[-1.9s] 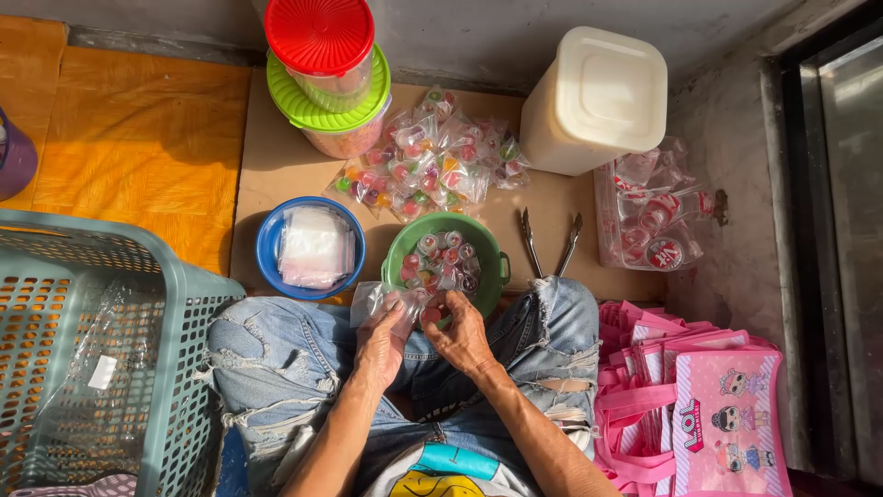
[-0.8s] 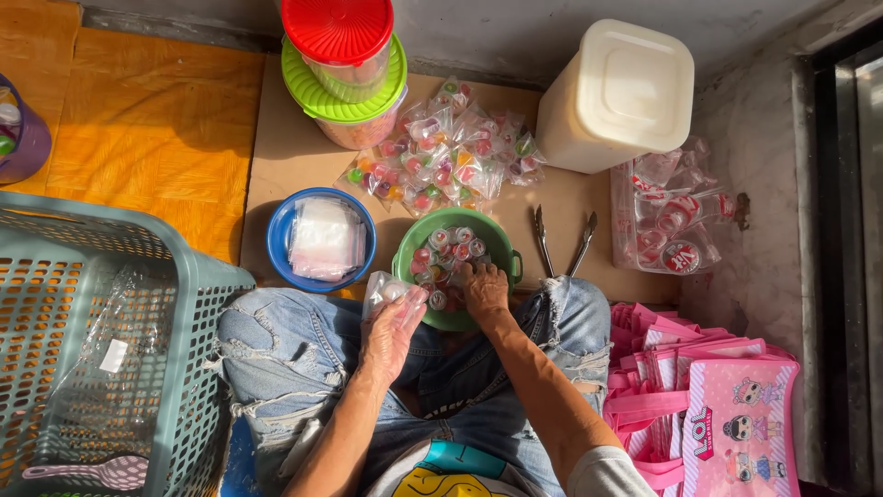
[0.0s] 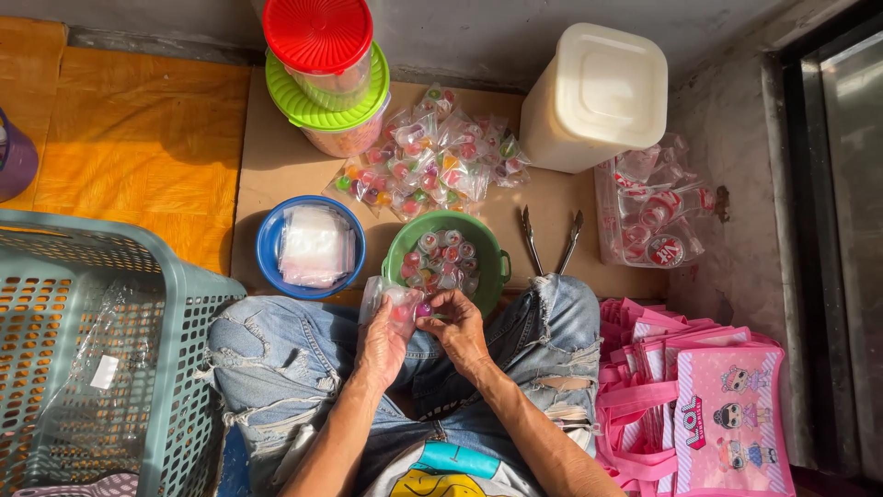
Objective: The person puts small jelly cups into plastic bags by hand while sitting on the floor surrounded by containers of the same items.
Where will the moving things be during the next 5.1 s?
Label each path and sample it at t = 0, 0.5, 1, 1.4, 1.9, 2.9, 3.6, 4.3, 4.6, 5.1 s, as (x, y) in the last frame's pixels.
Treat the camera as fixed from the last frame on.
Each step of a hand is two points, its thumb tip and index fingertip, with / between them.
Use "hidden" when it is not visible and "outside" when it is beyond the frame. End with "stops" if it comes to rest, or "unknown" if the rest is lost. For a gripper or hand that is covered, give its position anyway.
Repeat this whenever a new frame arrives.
small clear plastic bag: (392, 305) (391, 299) (395, 304) (377, 301) (371, 301) (388, 300) (390, 297) (404, 304) (403, 305) (429, 321)
red jelly cup: (399, 315) (399, 307) (401, 313) (363, 299) (356, 300) (375, 298) (374, 292) (389, 296) (387, 295) hidden
purple jelly cup: (422, 311) (413, 302) (408, 303) (386, 307) (380, 309) (395, 302) (394, 298) (406, 300) (406, 297) (422, 335)
orange jelly cup: hidden hidden hidden hidden hidden (419, 311) (412, 304) (407, 318) (408, 319) (437, 333)
left hand: (393, 291)/(400, 288) (400, 289)/(405, 284) (392, 288)/(395, 283) (379, 290)/(376, 284) (373, 289)/(367, 284) (398, 294)/(395, 286) (401, 293)/(399, 283) (391, 294)/(391, 285) (404, 301)/(398, 289) (423, 317)/(423, 304)
right hand: (415, 320)/(430, 303) (416, 304)/(423, 292) (415, 307)/(420, 302) (435, 271)/(431, 265) (414, 288)/(417, 282) (414, 309)/(428, 305) (415, 310)/(420, 303) (427, 313)/(420, 318) (438, 297)/(418, 308) (437, 312)/(443, 315)

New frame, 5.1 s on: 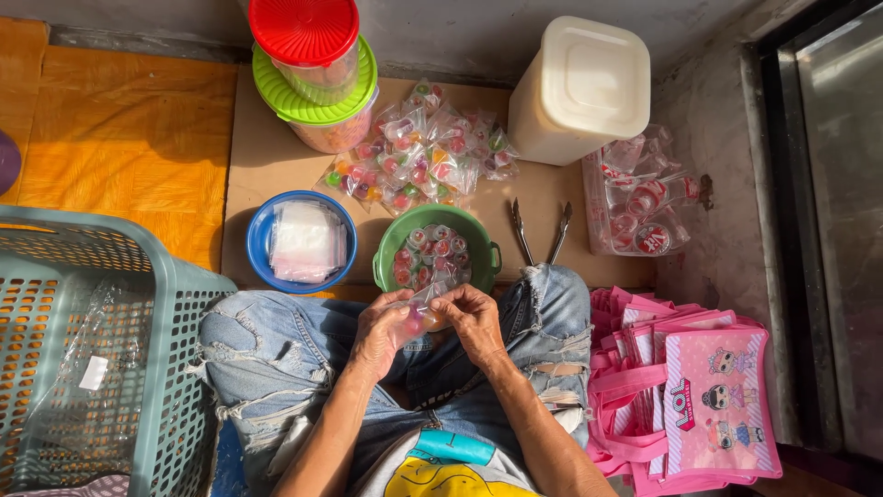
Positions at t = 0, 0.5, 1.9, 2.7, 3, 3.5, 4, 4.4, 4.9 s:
small clear plastic bag: (418, 311) (417, 306) (429, 321) (432, 322) (430, 325) (430, 328) (427, 328) (427, 323) (423, 345)
orange jelly cup: (426, 322) (410, 327) (433, 332) (436, 328) (435, 329) (435, 332) (434, 336) (435, 336) (431, 348)
left hand: (412, 306)/(412, 294) (409, 295)/(408, 298) (428, 310)/(429, 319) (425, 309)/(424, 320) (426, 309)/(425, 322) (429, 311)/(430, 317) (423, 309)/(424, 313) (412, 302)/(415, 306) (424, 314)/(426, 320)
right hand: (425, 301)/(432, 304) (436, 305)/(443, 294) (428, 311)/(436, 294) (434, 303)/(443, 294) (440, 301)/(447, 295) (434, 307)/(442, 297) (430, 306)/(442, 298) (442, 301)/(451, 298) (427, 322)/(439, 306)

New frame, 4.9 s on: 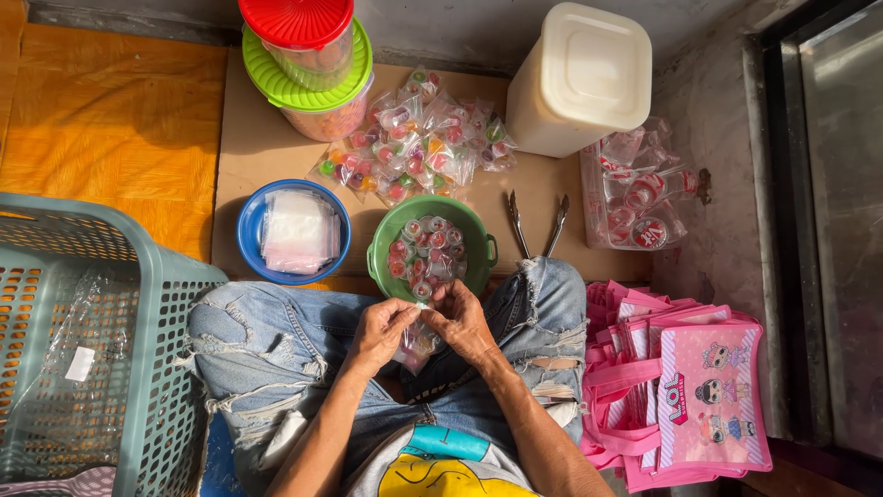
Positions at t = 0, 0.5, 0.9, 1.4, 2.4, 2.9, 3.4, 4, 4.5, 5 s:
small clear plastic bag: (417, 338) (414, 338) (412, 334) (419, 336) (421, 334) (416, 321) (418, 329) (417, 325) (426, 303) (439, 146)
left hand: (418, 306)/(420, 313) (406, 305)/(409, 311) (403, 299)/(404, 306) (411, 301)/(414, 306) (427, 312)/(410, 298) (401, 295)/(384, 289) (399, 297)/(392, 294) (400, 297)/(392, 295) (424, 313)/(399, 290) (386, 293)/(374, 291)
right hand: (421, 315)/(434, 299) (425, 318)/(432, 308) (437, 329)/(446, 318) (434, 313)/(435, 320) (432, 312)/(429, 322) (436, 300)/(433, 312) (429, 296)/(430, 313) (435, 298)/(432, 314) (412, 314)/(428, 308) (444, 159)/(468, 158)

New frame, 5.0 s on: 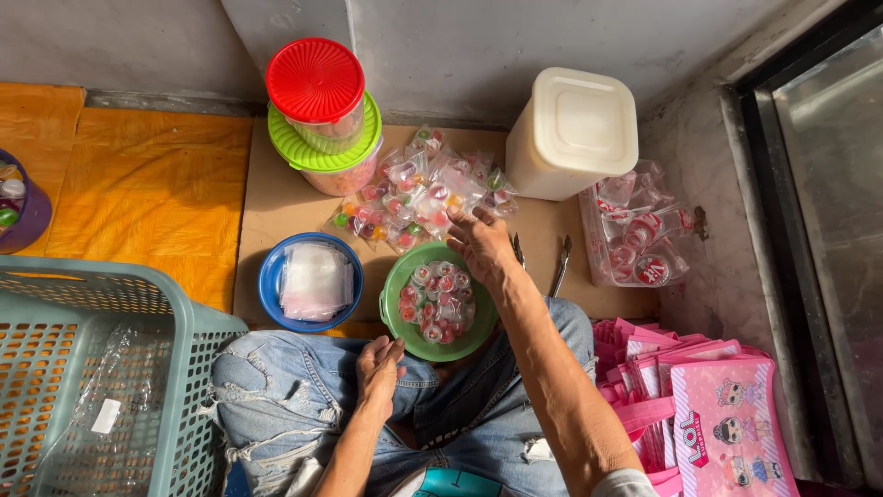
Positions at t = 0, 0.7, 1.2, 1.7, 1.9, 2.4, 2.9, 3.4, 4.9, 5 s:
small clear plastic bag: hidden hidden hidden hidden hidden (312, 278) (313, 280) (419, 342) (410, 363) (392, 364)
green plastic bowl: (439, 301) (439, 292) (434, 253) (435, 295) (436, 305) stops
left hand: (399, 339)/(388, 337) (402, 328)/(394, 323) (400, 289)/(394, 283) (401, 333)/(394, 334) (375, 320)/(369, 322) (322, 308)/(325, 305) (321, 291)/(313, 300) (407, 357)/(416, 350) (415, 355)/(426, 361) (398, 351)/(407, 348)
right hand: (450, 213)/(472, 210) (433, 375)/(442, 347) (433, 324)/(436, 292) (437, 362)/(445, 347) (438, 380)/(446, 360) (435, 370)/(443, 346) (435, 374)/(442, 346) (419, 359)/(426, 321) (424, 351)/(423, 354) (421, 370)/(420, 372)

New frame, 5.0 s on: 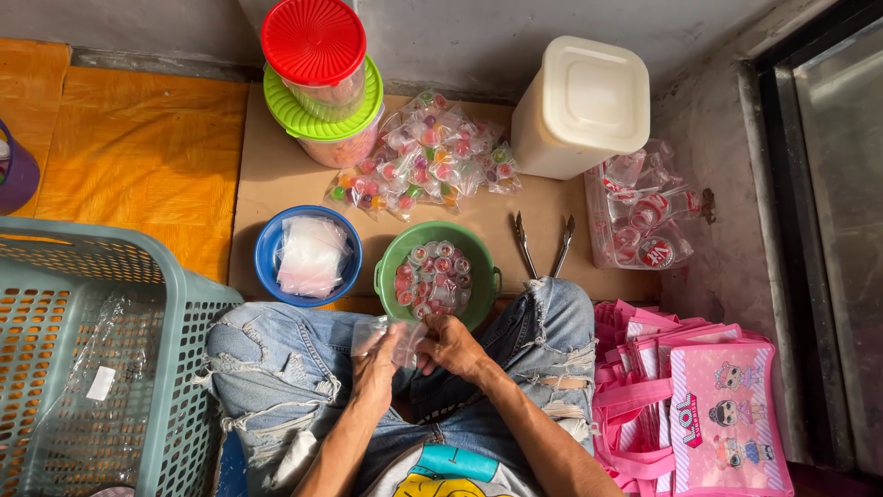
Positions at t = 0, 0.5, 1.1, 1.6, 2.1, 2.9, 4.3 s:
small clear plastic bag: (389, 340) (363, 325) (359, 327) (378, 319) (364, 316) stops
red jelly cup: hidden hidden (413, 306) (403, 321) (379, 302) (382, 304) (376, 309)
left hand: (395, 327)/(404, 323) (375, 310)/(371, 305) (374, 306)/(366, 312) (398, 307)/(388, 307) (384, 307)/(370, 295) (386, 309)/(377, 300) (394, 313)/(379, 300)
right hand: (417, 346)/(417, 348) (411, 305)/(414, 302) (410, 319)/(415, 319) (408, 322)/(415, 314) (424, 316)/(424, 307) (431, 309)/(432, 297) (439, 319)/(445, 312)

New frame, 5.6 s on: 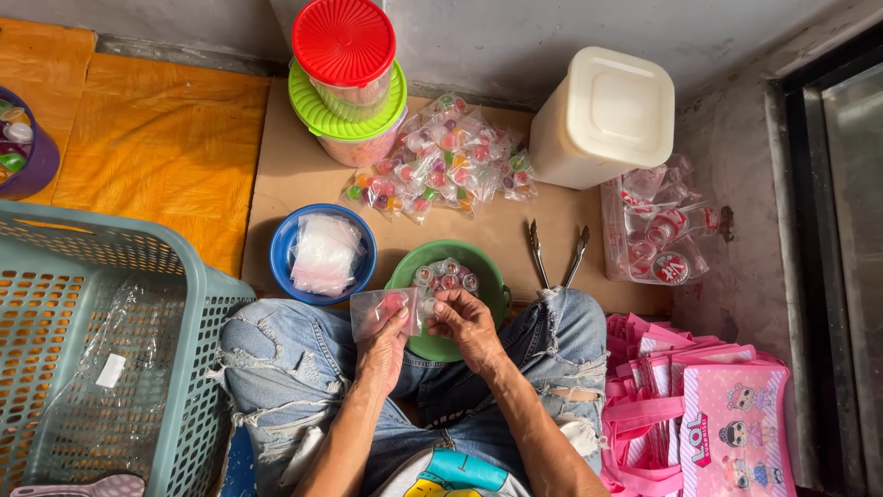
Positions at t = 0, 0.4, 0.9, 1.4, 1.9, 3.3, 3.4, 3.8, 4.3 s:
small clear plastic bag: (385, 313) (402, 315) (403, 314) (406, 314) (404, 312) (381, 313) stops
red jelly cup: (392, 302) (406, 306) (405, 305) (405, 304) (390, 307) (363, 309) stops
pale jelly cup: (429, 312) (428, 314) (429, 308) (418, 320) (408, 300) (382, 305) (384, 305) (394, 306) (391, 306)
right hand: (435, 304)/(436, 298) (435, 310)/(433, 303) (429, 316)/(440, 304) (435, 311)/(435, 305) (438, 315)/(426, 316) (436, 318)/(435, 301) (435, 318)/(438, 302) (424, 327)/(431, 314) (440, 319)/(446, 308)

